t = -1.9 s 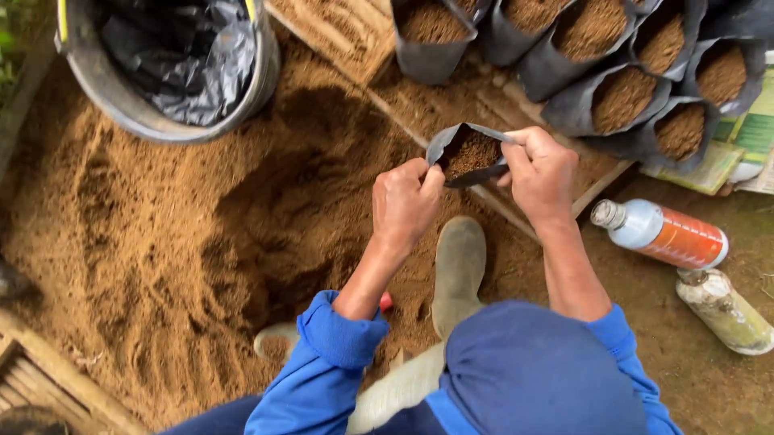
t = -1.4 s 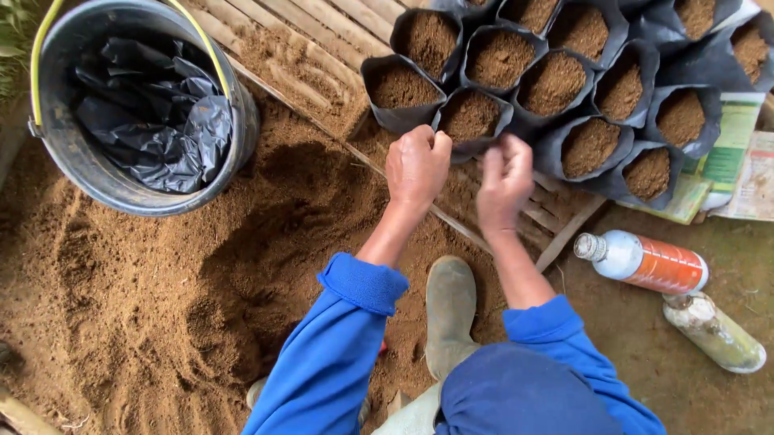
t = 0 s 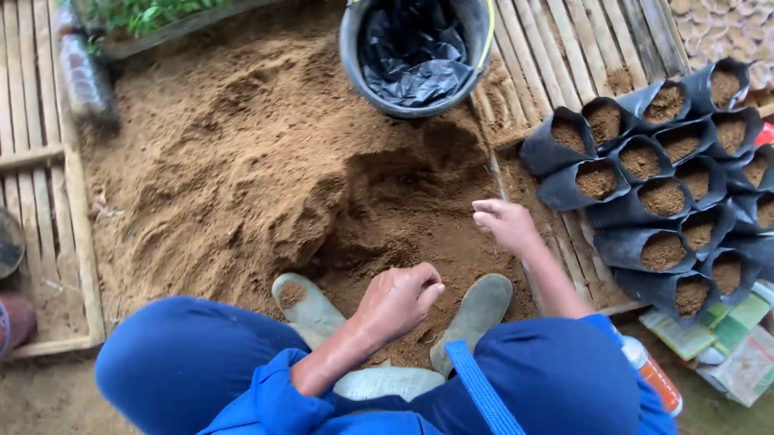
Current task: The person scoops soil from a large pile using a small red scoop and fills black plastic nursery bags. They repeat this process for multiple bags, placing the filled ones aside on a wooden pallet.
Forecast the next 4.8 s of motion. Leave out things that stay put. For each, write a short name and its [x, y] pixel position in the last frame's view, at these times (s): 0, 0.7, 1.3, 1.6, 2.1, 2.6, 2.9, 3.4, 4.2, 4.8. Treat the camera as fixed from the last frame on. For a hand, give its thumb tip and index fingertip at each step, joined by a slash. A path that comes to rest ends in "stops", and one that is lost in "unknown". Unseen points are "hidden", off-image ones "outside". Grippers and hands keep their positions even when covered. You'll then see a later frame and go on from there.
black nursery bag: hidden [430, 79] [434, 70] [435, 67] [445, 52] [414, 74] [313, 202] [323, 238] [353, 243] [348, 246]
left hand: [435, 287]/[435, 288] [390, 298]/[386, 294] [399, 261]/[390, 263] [403, 256]/[396, 258] [391, 247]/[388, 252] [362, 232]/[359, 211] [330, 235]/[282, 181] [323, 236]/[308, 200] [317, 251]/[325, 230] [316, 250]/[330, 237]
right hand: [476, 217]/[473, 204] [420, 120]/[423, 110] [411, 86]/[433, 94] [443, 88]/[437, 91] [457, 76]/[442, 79] [433, 80]/[442, 77] [350, 188]/[342, 184] [344, 232]/[338, 211] [380, 222]/[381, 227] [372, 214]/[372, 218]

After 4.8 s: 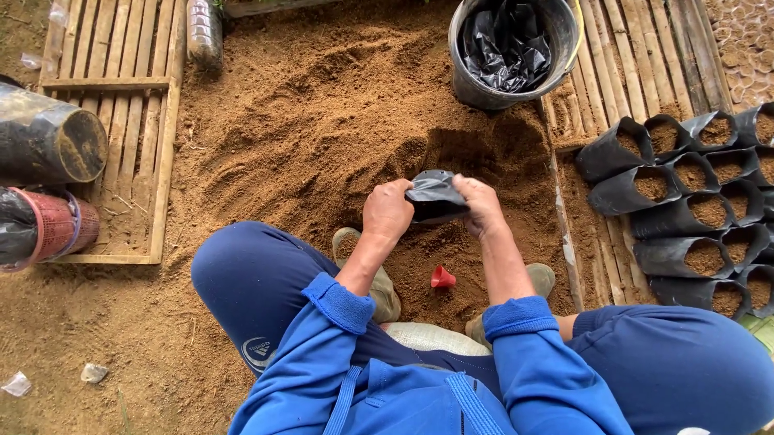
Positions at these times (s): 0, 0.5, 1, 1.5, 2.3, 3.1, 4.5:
black nursery bag: [434, 196] [419, 182] [435, 195] [431, 193] [414, 191] [411, 187] [420, 203]
small red scoop: [443, 278] [443, 278] [443, 278] [443, 278] [438, 274] [443, 224] [457, 195]
left hand: [400, 197]/[412, 190] [401, 192]/[402, 183] [416, 198]/[426, 203] [417, 211]/[417, 192] [413, 213]/[402, 185] [407, 207]/[396, 186] [411, 218]/[409, 199]
right hand: [455, 175]/[451, 181] [443, 196]/[442, 174] [452, 202]/[445, 186] [448, 198]/[442, 183] [442, 287]/[447, 268] [438, 237]/[443, 237] [452, 207]/[461, 194]

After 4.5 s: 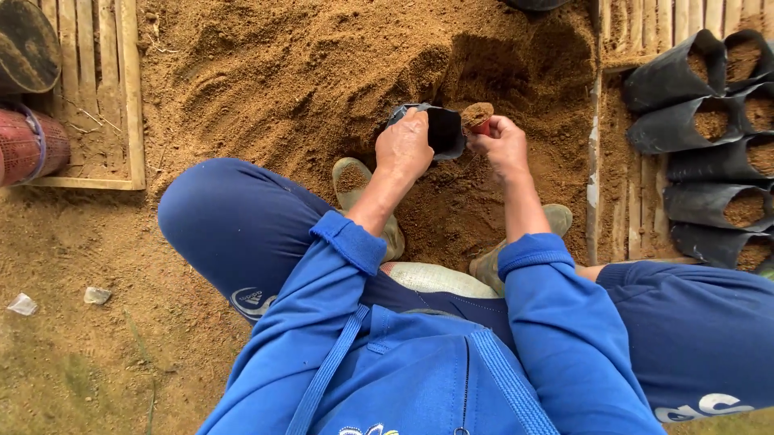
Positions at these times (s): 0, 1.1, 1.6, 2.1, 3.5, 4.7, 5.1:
black nursery bag: [435, 130] [437, 135] [436, 144] [434, 168] [436, 162] [441, 162] [432, 166]
small red scoop: [480, 122] [471, 123] [457, 129] [446, 146] [463, 118] [473, 127] [451, 158]
left hand: [424, 148]/[422, 125] [423, 151]/[430, 139] [429, 166]/[437, 150] [418, 164]/[426, 154] [412, 160]/[418, 158] [414, 158]/[423, 157] [416, 163]/[425, 149]
right hand: [471, 136]/[483, 120] [467, 144]/[478, 123] [450, 150]/[464, 130] [445, 164]/[451, 141] [459, 132]/[469, 117] [467, 144]/[472, 129] [457, 173]/[455, 144]

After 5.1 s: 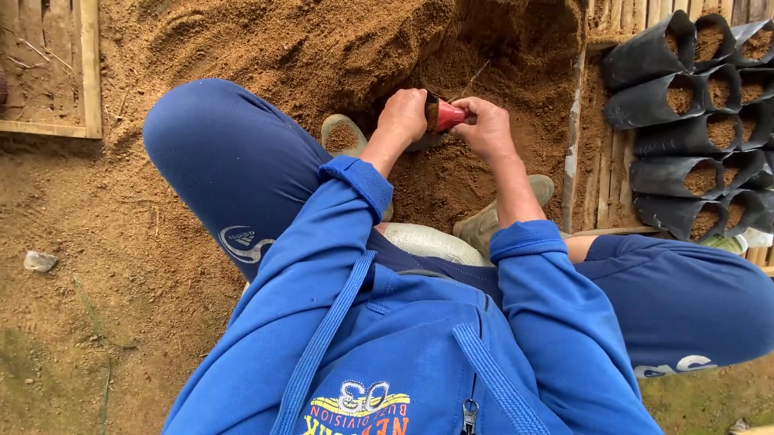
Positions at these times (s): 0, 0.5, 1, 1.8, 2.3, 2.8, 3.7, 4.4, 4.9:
small red scoop: [447, 116] [463, 84] [474, 58] [458, 120] [480, 95] [448, 74] [479, 76] [480, 82] [456, 101]
left hand: [415, 116]/[423, 103] [410, 125]/[424, 118] [410, 130]/[414, 128] [402, 120]/[408, 121] [403, 119]/[407, 124] [400, 119]/[408, 118] [402, 123]/[424, 98] stops
right hand: [452, 132]/[452, 102] [457, 99]/[463, 90] [471, 76]/[474, 62] [444, 136]/[456, 141] [474, 116]/[487, 100] [444, 88]/[445, 78] [469, 97]/[474, 81] [478, 108]/[483, 81] [454, 117]/[462, 99]

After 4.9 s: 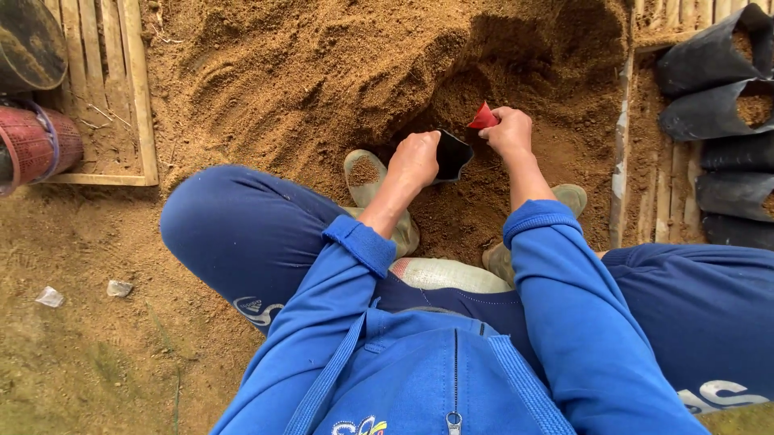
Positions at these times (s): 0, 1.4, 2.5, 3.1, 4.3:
black nursery bag: [450, 156] [453, 155] [441, 162] [432, 162] [433, 175]
small red scoop: [484, 117] [492, 121] [459, 159] [441, 173] [488, 135]
left hand: [423, 156]/[437, 132] [422, 155]/[444, 130] [430, 168]/[436, 149] [417, 167]/[425, 158] [412, 169]/[410, 150]
right hand: [482, 134]/[490, 115] [488, 144]/[494, 133] [465, 177]/[469, 159] [448, 194]/[451, 179] [485, 154]/[494, 136]

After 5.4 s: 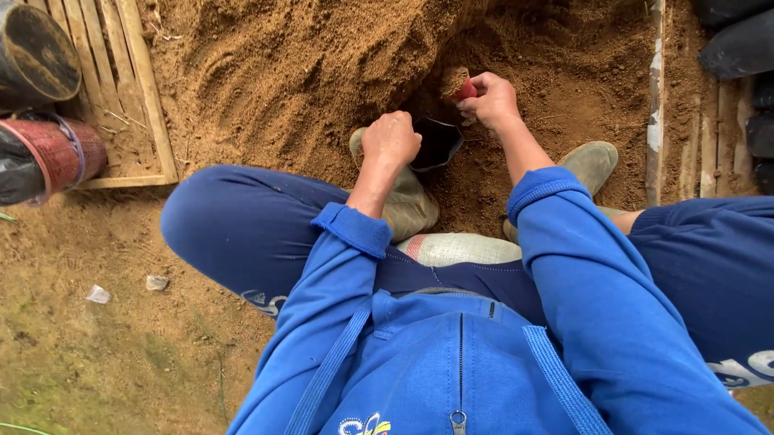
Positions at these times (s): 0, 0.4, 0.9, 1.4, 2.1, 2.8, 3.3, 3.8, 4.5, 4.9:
small red scoop: [461, 87] [478, 91] [431, 139] [524, 81] [470, 109] [489, 95] [477, 99] [490, 75] [478, 72] [478, 75]
left hand: [418, 135]/[404, 134] [400, 133]/[402, 129] [400, 130]/[395, 122] [399, 135]/[400, 127] [425, 116]/[419, 118] [437, 107]/[437, 94] [442, 115]/[442, 102] [441, 109]/[438, 94] [440, 102]/[438, 88] [444, 101]/[438, 107]
right hand: [461, 106]/[463, 89] [475, 113]/[481, 94] [457, 135]/[443, 130] [521, 107]/[529, 87] [467, 126]/[473, 117] [480, 115]/[491, 101] [462, 116]/[475, 103] [469, 94]/[478, 83] [462, 91]/[462, 80] [467, 103]/[459, 88]

